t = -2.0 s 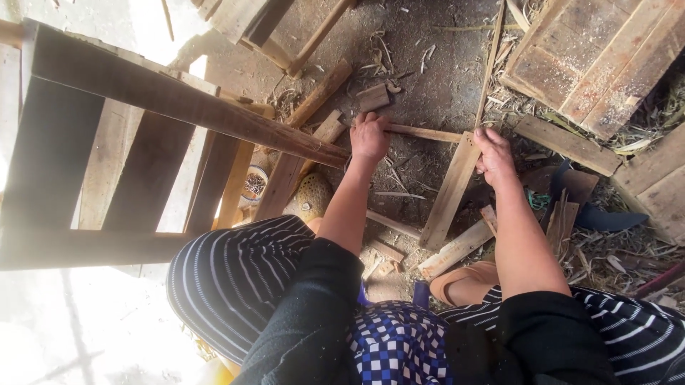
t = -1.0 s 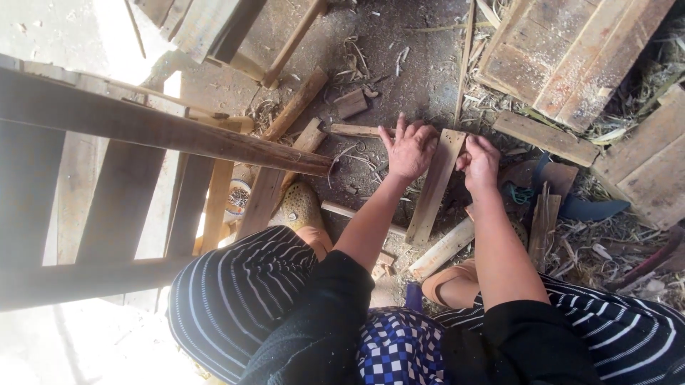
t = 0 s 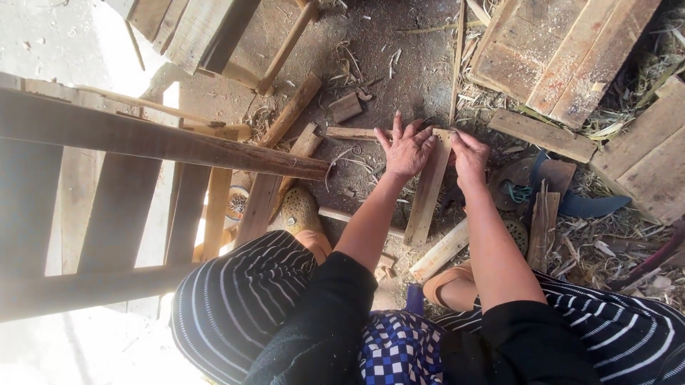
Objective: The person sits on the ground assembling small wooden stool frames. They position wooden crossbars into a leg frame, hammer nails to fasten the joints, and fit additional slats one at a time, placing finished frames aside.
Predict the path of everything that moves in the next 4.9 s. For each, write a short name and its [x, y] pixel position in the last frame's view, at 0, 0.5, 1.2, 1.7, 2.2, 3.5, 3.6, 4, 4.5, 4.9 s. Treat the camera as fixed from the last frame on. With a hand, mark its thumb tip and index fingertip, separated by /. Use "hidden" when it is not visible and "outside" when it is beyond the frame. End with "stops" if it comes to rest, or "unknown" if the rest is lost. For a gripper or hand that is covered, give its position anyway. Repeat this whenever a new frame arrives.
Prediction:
hammer with wooden handle and black grip: [464, 211] [464, 211] [464, 211] [464, 211] [481, 225] [472, 168] [470, 166] [471, 162] [462, 158] [461, 156]
right hand: [456, 134]/[456, 128] [455, 135]/[455, 128] [453, 137]/[453, 129] [453, 137]/[454, 129] [470, 204]/[480, 192] [471, 175]/[476, 165] [469, 175]/[474, 165] [469, 172]/[475, 164] [463, 169]/[469, 162] [465, 168]/[469, 156]

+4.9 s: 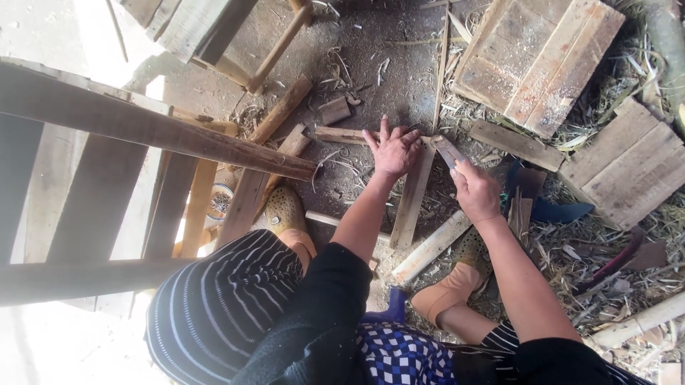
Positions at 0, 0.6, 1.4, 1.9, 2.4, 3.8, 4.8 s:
hammer with wooden handle and black grip: [452, 156] [469, 154] [453, 157] [454, 158] [452, 160] hidden hidden
right hand: [452, 171]/[457, 159] [460, 170]/[465, 163] [449, 174]/[452, 165] [452, 172]/[451, 165] [451, 169]/[450, 172] [439, 138]/[438, 137] [443, 126]/[434, 130]

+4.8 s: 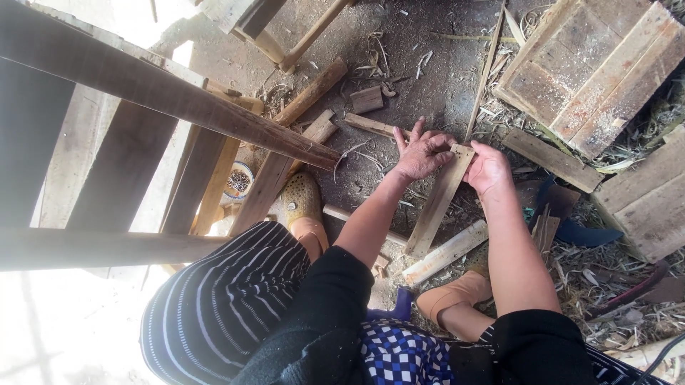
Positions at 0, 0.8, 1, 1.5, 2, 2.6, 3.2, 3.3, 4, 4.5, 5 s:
left hand: [452, 155]/[453, 144] [452, 159]/[451, 145] [452, 158]/[450, 144] [450, 157]/[445, 141] [445, 160]/[442, 144] [444, 160]/[445, 140] [444, 163]/[450, 140] [445, 164]/[450, 140] [444, 165]/[451, 139] [446, 170]/[448, 140] [457, 115]/[452, 74]
right hand: [475, 138]/[463, 141] [472, 143]/[470, 144] [465, 147]/[468, 145] [460, 142]/[467, 139] [457, 144]/[465, 140] [453, 146]/[461, 141] [455, 145]/[462, 142] [455, 145]/[463, 141] [454, 146]/[461, 141] [457, 151]/[465, 145] [555, 133]/[571, 113]

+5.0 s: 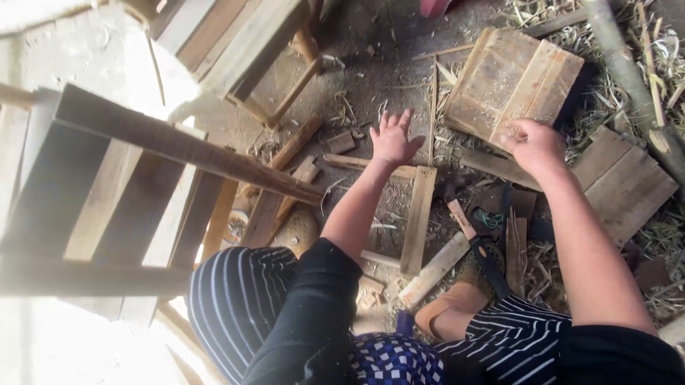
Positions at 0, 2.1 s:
left hand: [422, 141]/[410, 109] [469, 15]/[459, 21]
right hand: [502, 142]/[511, 125] [486, 80]/[502, 76]

